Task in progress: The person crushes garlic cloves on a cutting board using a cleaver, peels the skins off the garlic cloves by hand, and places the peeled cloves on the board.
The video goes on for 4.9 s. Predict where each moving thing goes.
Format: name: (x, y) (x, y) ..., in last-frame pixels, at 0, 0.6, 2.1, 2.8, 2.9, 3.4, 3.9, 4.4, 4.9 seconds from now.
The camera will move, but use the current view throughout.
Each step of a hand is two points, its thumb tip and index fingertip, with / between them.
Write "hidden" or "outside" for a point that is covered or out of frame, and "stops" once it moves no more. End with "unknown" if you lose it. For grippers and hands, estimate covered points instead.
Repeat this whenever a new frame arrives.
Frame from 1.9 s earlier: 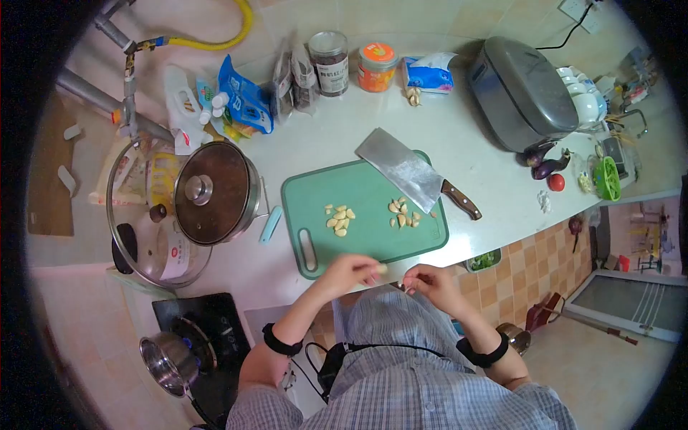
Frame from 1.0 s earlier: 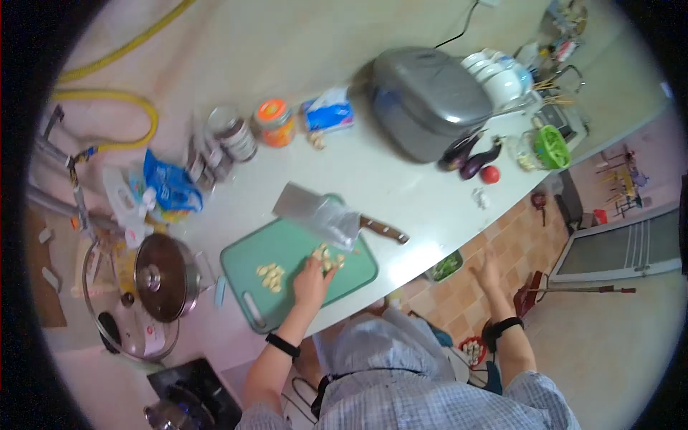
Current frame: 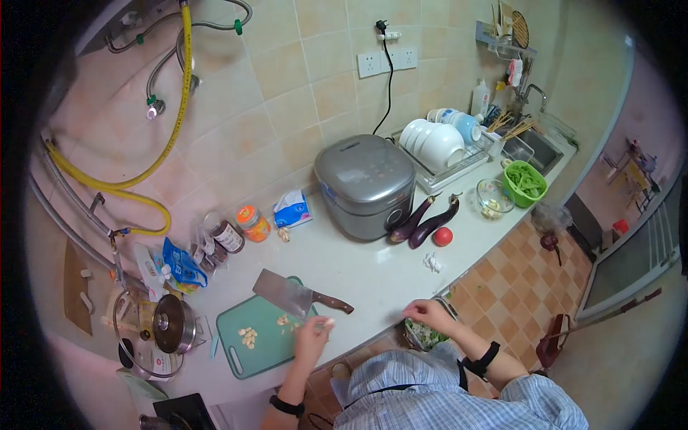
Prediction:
steel cleaver with wooden handle: (295, 295) (295, 295) (295, 295) (295, 295) (295, 295) (295, 295) (288, 294) (310, 299) (326, 311)
garlic clove: (329, 322) (404, 314) (397, 325) (323, 333) (301, 340) (278, 341) (280, 331) hidden hidden
left hand: (331, 325)/(325, 321) (402, 318)/(397, 313) (401, 329)/(396, 323) (328, 334)/(322, 335) (303, 340)/(301, 341) (278, 341)/(276, 337) (279, 335)/(276, 332) (272, 327)/(271, 317) (300, 321)/(302, 318)
right hand: (406, 318)/(406, 312) (411, 307)/(405, 309) (405, 324)/(404, 323) (380, 317)/(382, 307) (362, 311)/(365, 302) (333, 291)/(338, 281) (320, 307)/(328, 305) (335, 327)/(344, 338) (349, 346)/(357, 359)

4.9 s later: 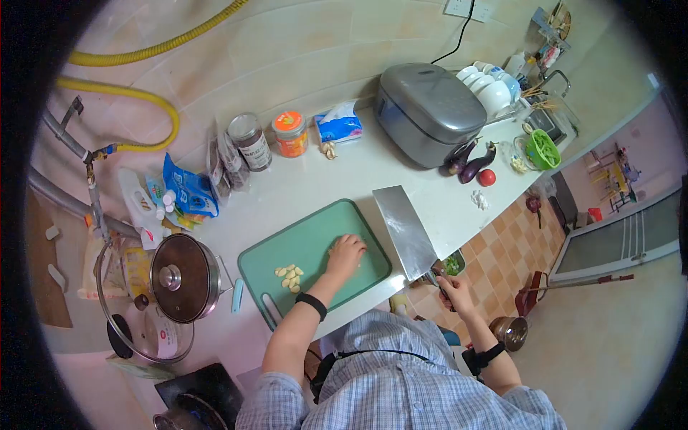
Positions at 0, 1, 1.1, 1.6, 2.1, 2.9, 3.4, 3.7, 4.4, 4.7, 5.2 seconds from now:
steel cleaver with wooden handle: (410, 240) (359, 275) (355, 275) (354, 273) (355, 257) (381, 240) (405, 243) (391, 249) (374, 245) (387, 231) (370, 222)
left hand: (363, 253)/(364, 249) (293, 262)/(289, 250) (287, 269)/(282, 256) (287, 284)/(275, 271) (291, 282)/(274, 267) (296, 275)/(284, 261) (363, 241)/(364, 231) (344, 250)/(347, 247) (304, 271)/(303, 262) (335, 261)/(328, 252) (327, 264)/(323, 260)
right hand: (439, 277)/(444, 291) (395, 306)/(401, 316) (393, 307)/(399, 316) (389, 302)/(393, 309) (396, 296)/(399, 306) (420, 274)/(419, 296) (440, 280)/(438, 301) (428, 283)/(426, 301) (410, 277)/(409, 292) (424, 259)/(425, 278) (411, 234)/(420, 243)

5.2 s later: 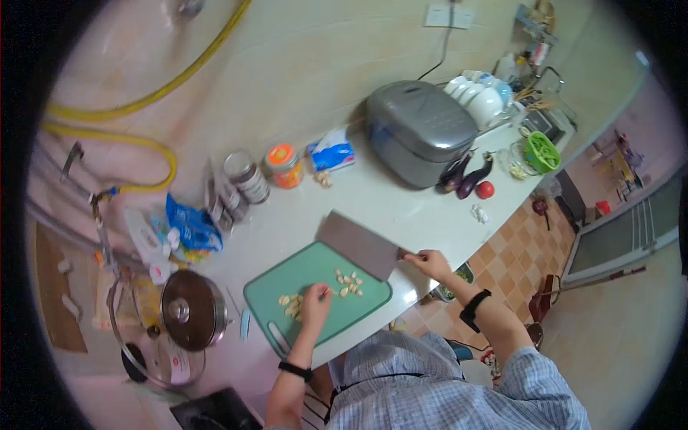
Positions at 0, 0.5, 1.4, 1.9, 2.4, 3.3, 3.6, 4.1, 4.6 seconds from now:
garlic clove: (331, 291) (333, 293) (478, 282) (526, 266) (529, 263) stops
left hand: (329, 292)/(324, 288) (330, 293)/(325, 288) (478, 286)/(476, 281) (527, 264)/(525, 261) (528, 260)/(526, 258) (535, 257)/(532, 256) (528, 257)/(527, 261) (531, 258)/(531, 262) (537, 263)/(535, 258)
right hand: (408, 257)/(419, 265) (402, 259)/(409, 255) (482, 285)/(477, 281) (530, 269)/(524, 264) (534, 269)/(527, 262) (537, 265)/(533, 260) stops

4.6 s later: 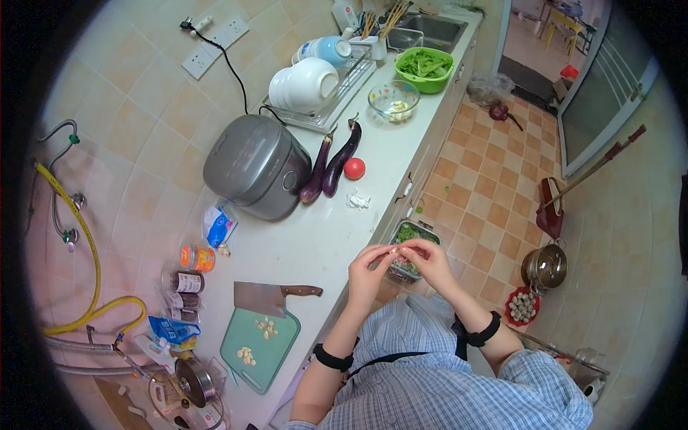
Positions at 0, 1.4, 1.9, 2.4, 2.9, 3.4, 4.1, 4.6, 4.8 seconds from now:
garlic clove: (394, 249) (397, 262) (399, 265) (400, 261) (397, 259) (397, 262) (395, 264) stops
left hand: (395, 255)/(394, 247) (398, 270)/(398, 257) (398, 271)/(397, 260) (396, 267)/(402, 260) (394, 265)/(395, 254) (397, 270)/(395, 257) (395, 269)/(396, 257) (387, 266)/(390, 255) (389, 270)/(392, 261)
right hand: (403, 251)/(400, 248) (405, 264)/(401, 262) (403, 268)/(405, 266) (407, 266)/(404, 267) (403, 267)/(402, 259) (404, 263)/(403, 261) (403, 265)/(399, 265) (409, 257)/(404, 257) (415, 250)/(409, 250)

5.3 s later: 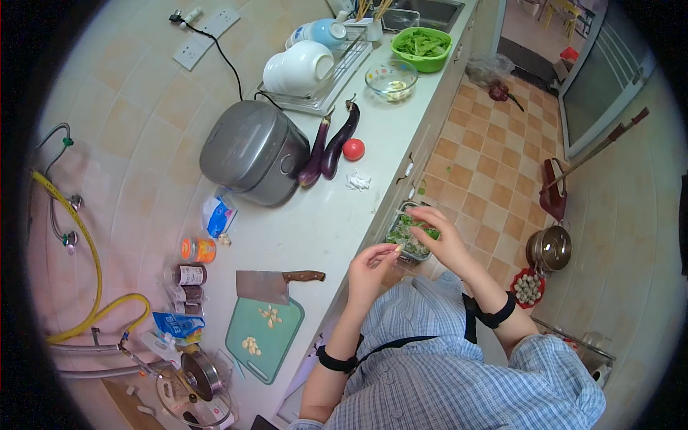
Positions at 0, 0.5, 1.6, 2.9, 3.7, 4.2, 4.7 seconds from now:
garlic clove: (398, 248) (337, 271) (243, 352) hidden hidden hidden hidden
left hand: (395, 254)/(395, 246) (334, 276)/(333, 272) (242, 353)/(239, 352) (230, 362)/(232, 358) (224, 367)/(229, 362) (220, 365)/(223, 358) (216, 367)/(213, 360)
right hand: (415, 231)/(411, 211) (424, 213)/(431, 214) (305, 296)/(305, 290) (225, 359)/(226, 357) (222, 360)/(225, 364) (223, 367)/(219, 361) (222, 368)/(221, 363)

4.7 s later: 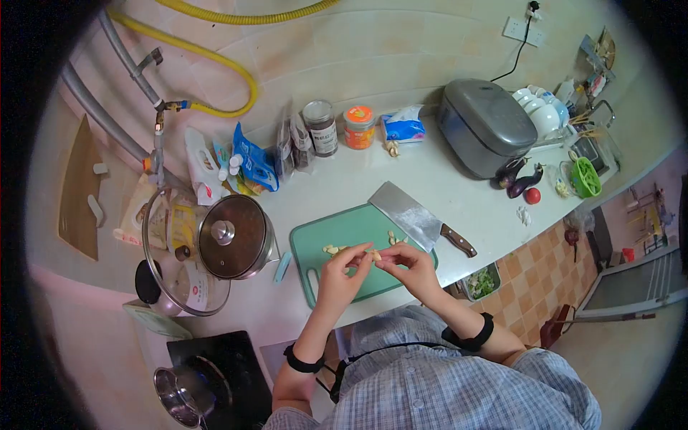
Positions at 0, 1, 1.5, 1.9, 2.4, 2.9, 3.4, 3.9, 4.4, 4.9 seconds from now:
garlic clove: (376, 256) (390, 258) (405, 257) (429, 253) (481, 244) (517, 244) (526, 254) (532, 259) stops
left hand: (368, 256)/(370, 245) (383, 257)/(382, 250) (399, 256)/(399, 253) (424, 252)/(424, 249) (484, 256)/(486, 249) (515, 245)/(514, 238) (525, 248)/(520, 246) (532, 259)/(527, 254) (536, 265)/(533, 258) (538, 265)/(536, 253)
right hand: (380, 263)/(379, 256) (398, 265)/(395, 260) (407, 266)/(406, 262) (434, 262)/(427, 260) (489, 248)/(480, 246) (522, 247)/(512, 243) (534, 258)/(527, 256) (539, 263)/(533, 261) (547, 254)/(542, 252) (558, 250)/(552, 246)

